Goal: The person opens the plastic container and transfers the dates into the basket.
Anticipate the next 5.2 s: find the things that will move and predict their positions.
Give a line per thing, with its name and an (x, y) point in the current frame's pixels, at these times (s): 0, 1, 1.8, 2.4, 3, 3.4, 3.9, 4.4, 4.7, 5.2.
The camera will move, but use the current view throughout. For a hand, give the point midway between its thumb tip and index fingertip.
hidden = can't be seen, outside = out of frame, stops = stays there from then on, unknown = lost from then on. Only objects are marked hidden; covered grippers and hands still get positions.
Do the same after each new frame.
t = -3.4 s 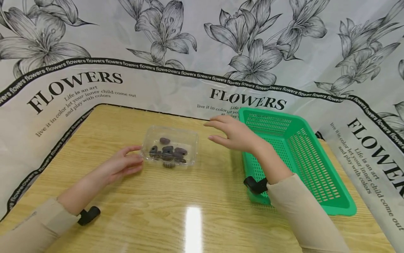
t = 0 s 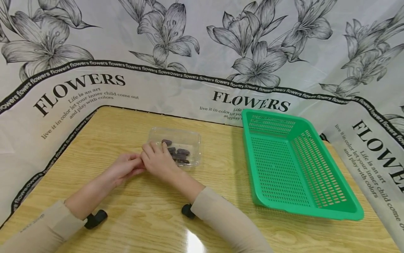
left hand: (154, 158) (153, 161) (154, 158) (151, 159) (155, 163) (173, 168) (186, 166) stops
right hand: (151, 157) (152, 159) (150, 156) (151, 153) (166, 155) (183, 158) (189, 160) (189, 162) (189, 160) (190, 158)

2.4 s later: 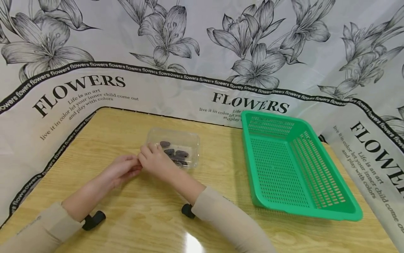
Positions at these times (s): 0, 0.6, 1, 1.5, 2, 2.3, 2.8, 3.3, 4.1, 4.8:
left hand: (151, 160) (155, 164) (173, 169) (186, 167) (186, 166) (185, 166) stops
right hand: (151, 154) (166, 156) (183, 159) (189, 161) (189, 163) (189, 161) (190, 159) (188, 157) (189, 155) (190, 150)

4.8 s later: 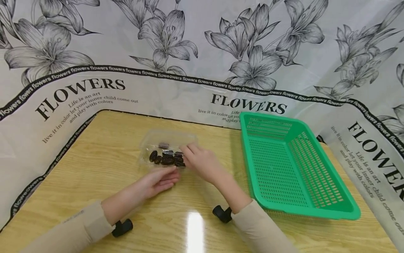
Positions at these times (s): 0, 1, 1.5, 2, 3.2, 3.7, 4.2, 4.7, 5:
left hand: (182, 169) (147, 154) (148, 155) (149, 154) (151, 151) stops
right hand: (189, 151) (206, 120) (206, 124) (204, 130) (186, 143) (187, 154) (183, 152) (180, 152) (181, 148)

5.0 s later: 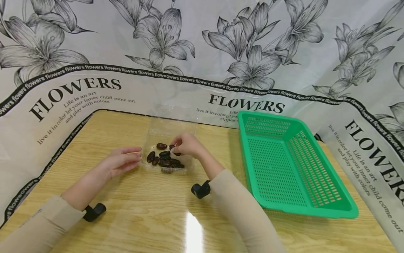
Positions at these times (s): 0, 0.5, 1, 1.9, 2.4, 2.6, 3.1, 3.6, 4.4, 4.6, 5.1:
dark brown date: (175, 150) (176, 145) (183, 138) (219, 126) (241, 126) (248, 128) (258, 134) (256, 140) (251, 151) stops
right hand: (178, 149) (180, 142) (187, 136) (223, 124) (245, 123) (252, 124) (263, 129) (260, 136) (254, 147) stops

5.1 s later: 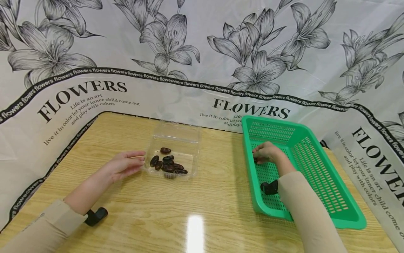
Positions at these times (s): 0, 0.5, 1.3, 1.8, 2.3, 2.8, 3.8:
right hand: (258, 154) (259, 151) (249, 123) (210, 132) (186, 151) (182, 164) (183, 157)

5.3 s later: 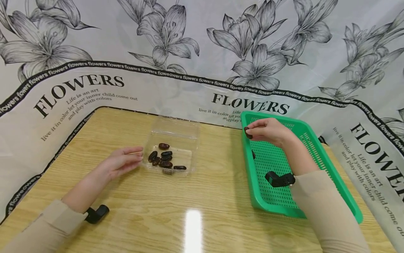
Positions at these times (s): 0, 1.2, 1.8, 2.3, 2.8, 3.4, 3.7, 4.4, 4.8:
dark brown date: (248, 133) (258, 154) stops
right hand: (252, 130) (261, 152) (263, 150) (265, 137) (241, 124) (198, 143) (187, 155) (183, 167) (182, 166)

